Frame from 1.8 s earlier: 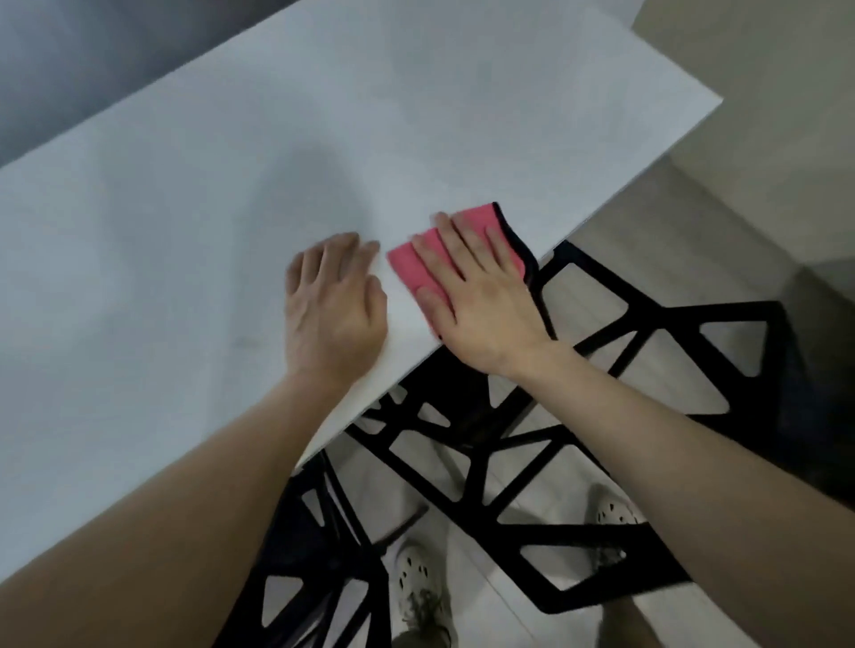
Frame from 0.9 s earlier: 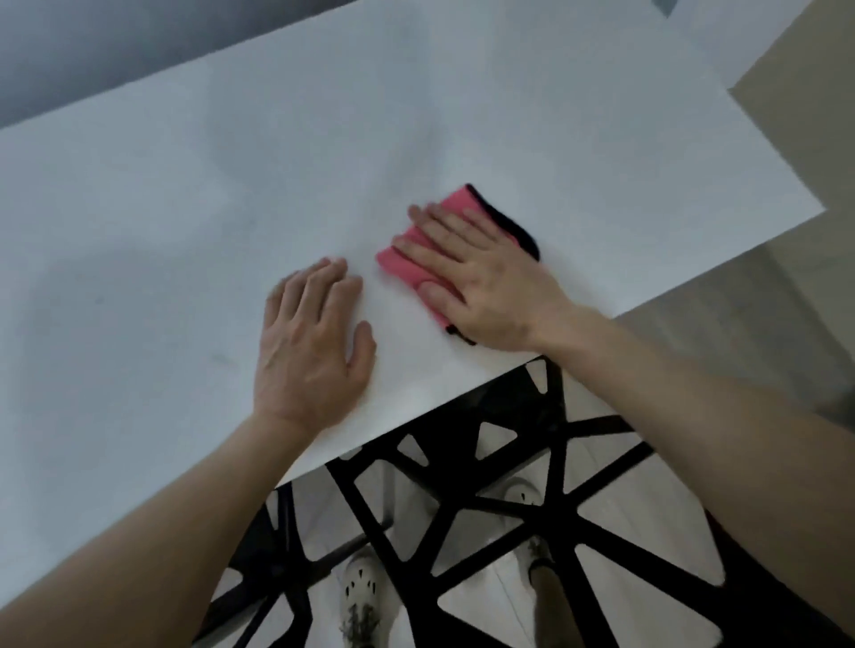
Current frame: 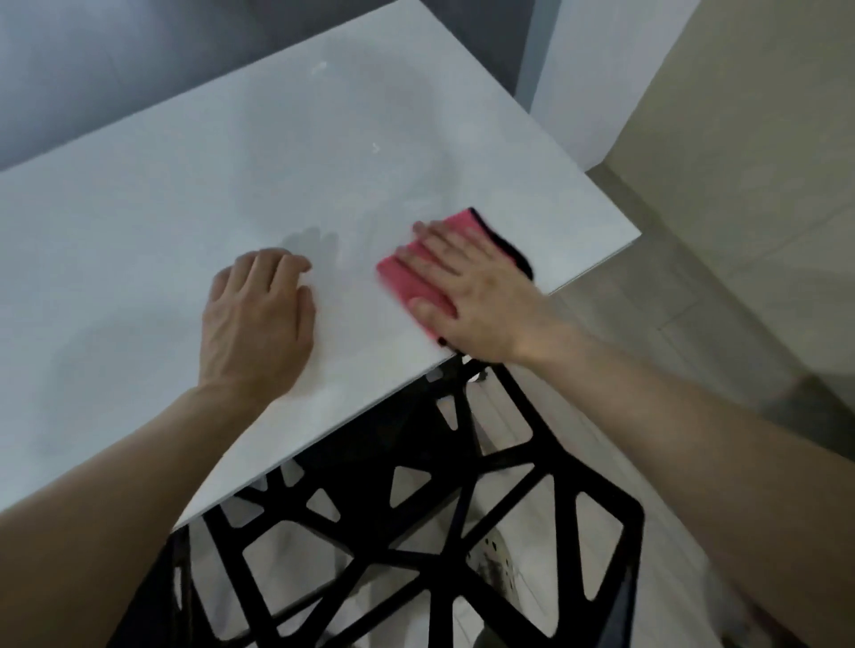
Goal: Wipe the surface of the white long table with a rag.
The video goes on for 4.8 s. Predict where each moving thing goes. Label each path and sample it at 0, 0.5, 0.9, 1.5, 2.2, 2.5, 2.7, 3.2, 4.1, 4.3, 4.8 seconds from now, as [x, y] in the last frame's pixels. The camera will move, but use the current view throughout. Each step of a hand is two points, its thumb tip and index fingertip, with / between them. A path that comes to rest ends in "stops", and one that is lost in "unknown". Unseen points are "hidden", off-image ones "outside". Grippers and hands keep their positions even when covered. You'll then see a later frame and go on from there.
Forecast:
pink rag with black trim: [454, 274] [537, 205] [506, 216] [489, 200] [379, 263] [300, 228] [367, 225] [427, 140] [316, 90] [266, 116] [348, 58]
left hand: [301, 287]/[297, 270] [309, 261]/[305, 235] [310, 262]/[305, 238] [311, 262]/[308, 236] [236, 236]/[252, 231] [190, 225]/[188, 204] [190, 225]/[185, 203] [191, 224]/[188, 203] [180, 229]/[159, 202] stops
right hand: [411, 296]/[402, 243] [489, 210]/[493, 163] [459, 232]/[457, 183] [437, 186]/[463, 144] [348, 290]/[329, 241] [257, 249]/[254, 204] [330, 252]/[322, 203] [376, 131]/[396, 91] [264, 87]/[274, 45] [244, 145]/[223, 114] [311, 61]/[325, 31]

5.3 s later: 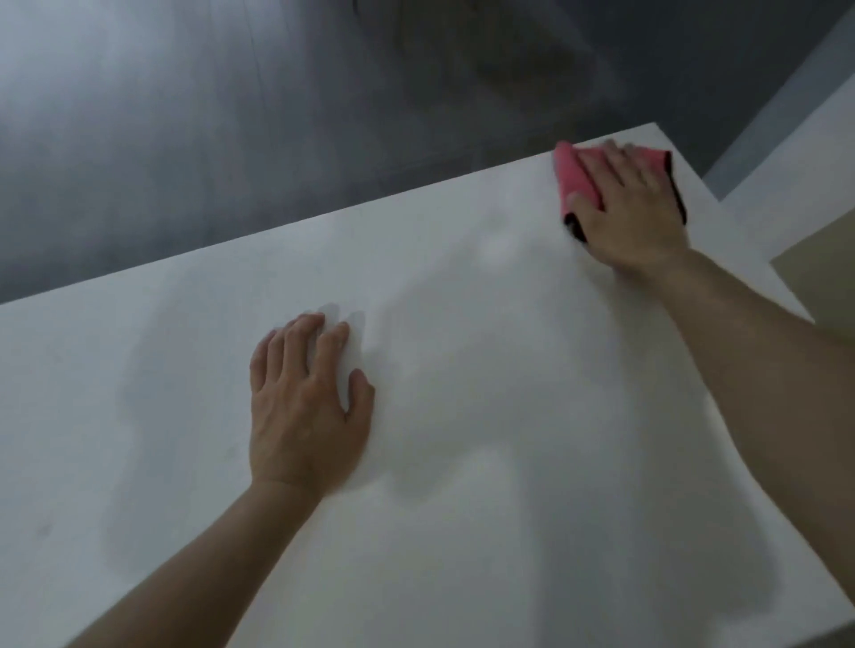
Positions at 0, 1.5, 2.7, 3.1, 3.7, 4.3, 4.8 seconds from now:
pink rag with black trim: [620, 191] [682, 221] [628, 219] [596, 170] [527, 247] [742, 287] [495, 469]
left hand: [354, 366]/[335, 327] [549, 296]/[533, 267] [547, 296]/[531, 266] [546, 295]/[534, 268] [460, 357]/[457, 354] [450, 420]/[456, 388] [276, 586]/[282, 570]
right hand: [573, 187]/[588, 143] [637, 215]/[655, 171] [584, 221]/[591, 171] [552, 169]/[551, 128] [496, 274]/[475, 224] [686, 292]/[691, 237] [451, 509]/[438, 423]

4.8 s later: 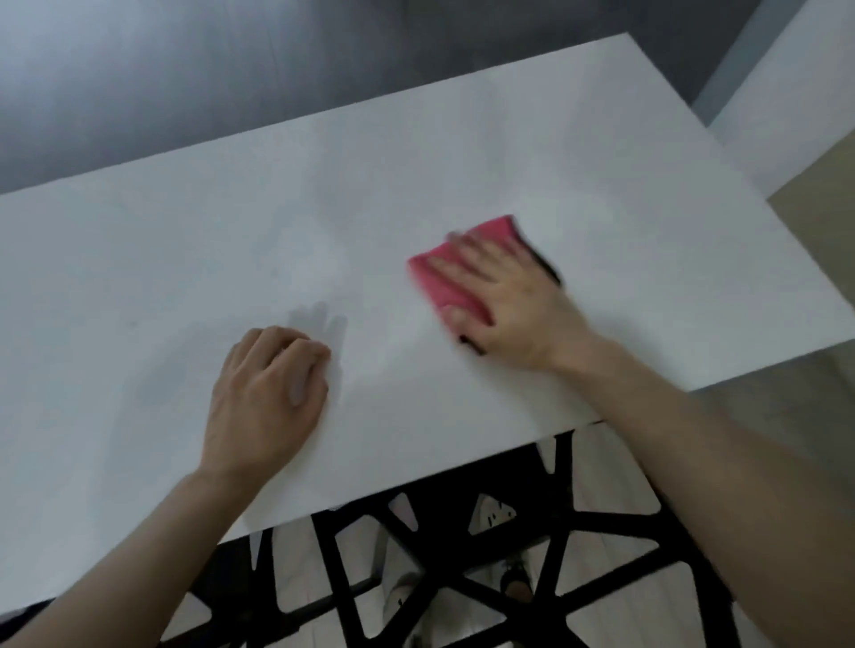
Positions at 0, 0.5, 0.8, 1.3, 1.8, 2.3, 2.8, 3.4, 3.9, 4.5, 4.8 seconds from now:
pink rag with black trim: [482, 278] [308, 361] [583, 319] [449, 337] [314, 394] [735, 302] [724, 254] [584, 72] [642, 106] [743, 29] outside
left hand: [313, 360]/[316, 358] [194, 454]/[202, 440] [220, 472]/[223, 443] [213, 510]/[221, 435] [216, 509]/[221, 440] [609, 384]/[573, 327] [697, 352]/[632, 280] [649, 199]/[596, 116] [629, 167]/[588, 126] [747, 18]/[726, 39] outside
right hand: [447, 304]/[438, 250] [263, 405]/[259, 345] [528, 314]/[563, 266] [407, 355]/[413, 296] [269, 419]/[271, 362] [698, 313]/[677, 263] [703, 272]/[668, 227] [569, 82]/[543, 60] [643, 123]/[597, 107] [830, 22]/[809, 39] outside

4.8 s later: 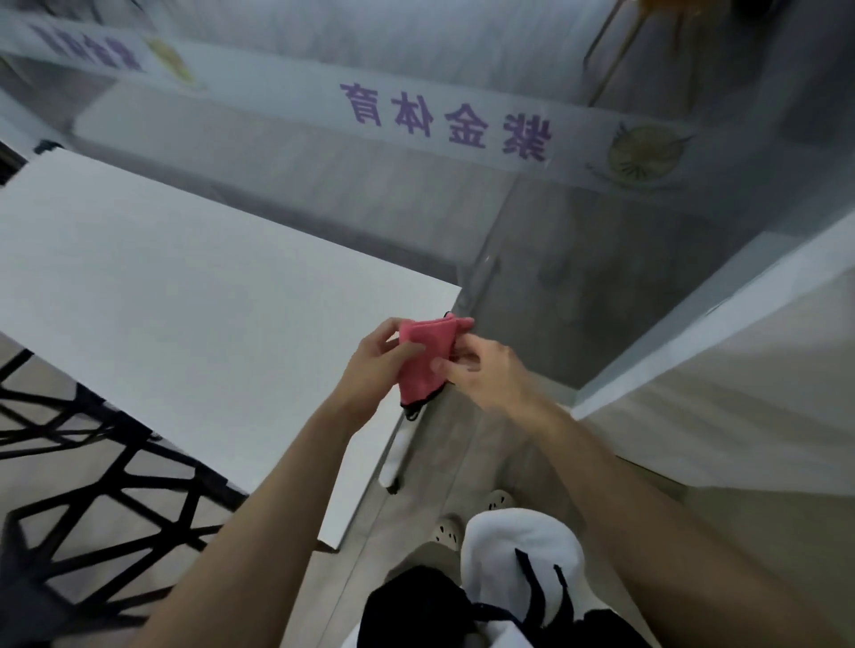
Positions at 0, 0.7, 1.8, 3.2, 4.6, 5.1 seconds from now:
pink rag with black trim: [427, 358] [394, 360] [415, 377] [436, 347] [422, 365] [419, 375]
left hand: [417, 348]/[422, 342] [378, 327]/[385, 325] [378, 382]/[403, 346] [385, 391]/[431, 316] stops
right hand: [433, 365]/[439, 355] [398, 378]/[411, 357] [447, 380]/[470, 371] [420, 346]/[442, 338] [414, 361]/[437, 342] [410, 369]/[433, 348]

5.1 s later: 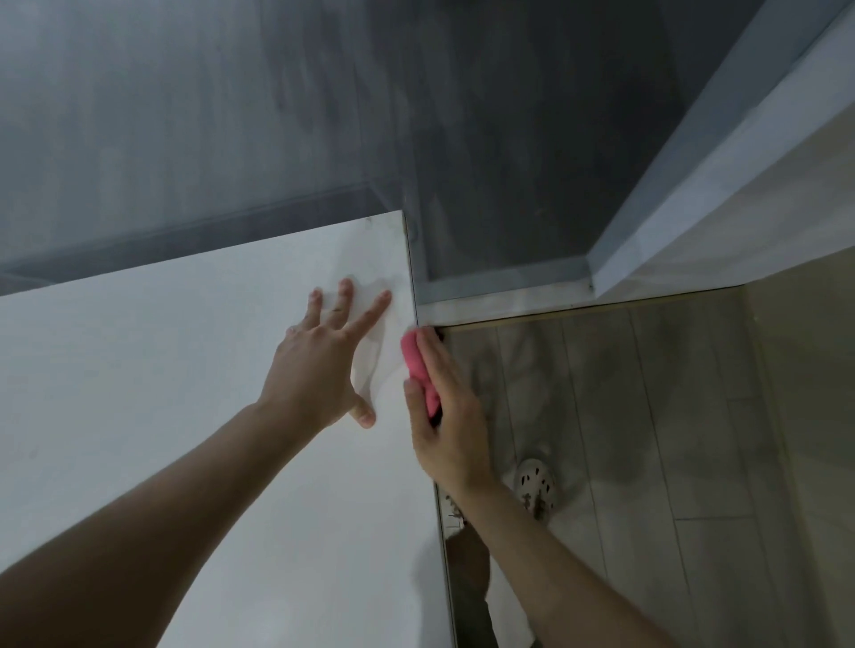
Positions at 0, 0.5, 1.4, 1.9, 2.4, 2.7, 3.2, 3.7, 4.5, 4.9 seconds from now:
pink rag with black trim: [421, 373] [430, 449] [421, 399] [446, 616] [450, 624] [423, 384] [438, 525] [442, 556] outside outside
left hand: [388, 417]/[386, 274] [384, 421]/[386, 277] [372, 527]/[372, 480] [369, 527]/[370, 480] [368, 525]/[370, 477] [369, 524]/[371, 478] [370, 524]/[372, 479] [371, 522]/[372, 476] [376, 525]/[375, 477] [372, 612]/[385, 584]
right hand: [403, 373]/[417, 322] [415, 456]/[432, 399] [407, 411]/[427, 359] [423, 619]/[441, 555] [433, 627]/[451, 567] [411, 392]/[426, 339] [415, 531]/[434, 469] [418, 560]/[436, 500] outside/[458, 635] outside

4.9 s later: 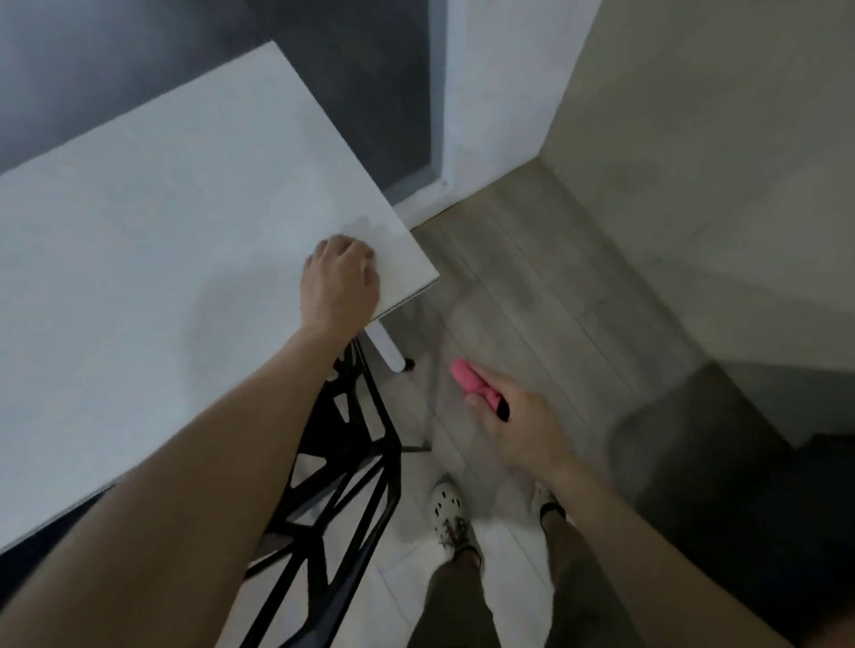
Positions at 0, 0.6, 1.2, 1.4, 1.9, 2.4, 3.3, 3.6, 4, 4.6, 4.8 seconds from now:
pink rag with black trim: [478, 387] [519, 579] outside [293, 583] [367, 381] [388, 313] [373, 324] [315, 361] [404, 302] [304, 362] [184, 436]
left hand: [362, 268]/[364, 261] [326, 500]/[334, 478] [179, 549]/[210, 509] [201, 471]/[233, 442] [312, 328]/[339, 297] [297, 325]/[330, 299] [284, 323]/[321, 301] [287, 323]/[323, 301] [285, 320]/[323, 301] [123, 422]/[163, 407] [124, 421]/[167, 404]
right hand: [468, 392]/[466, 353] [521, 593]/[516, 559] outside [300, 583]/[320, 547] [391, 376]/[376, 376] [367, 314]/[410, 302] [364, 321]/[402, 308] [305, 361]/[347, 348] [397, 304]/[434, 291] [291, 369]/[327, 346] [171, 438]/[210, 413]

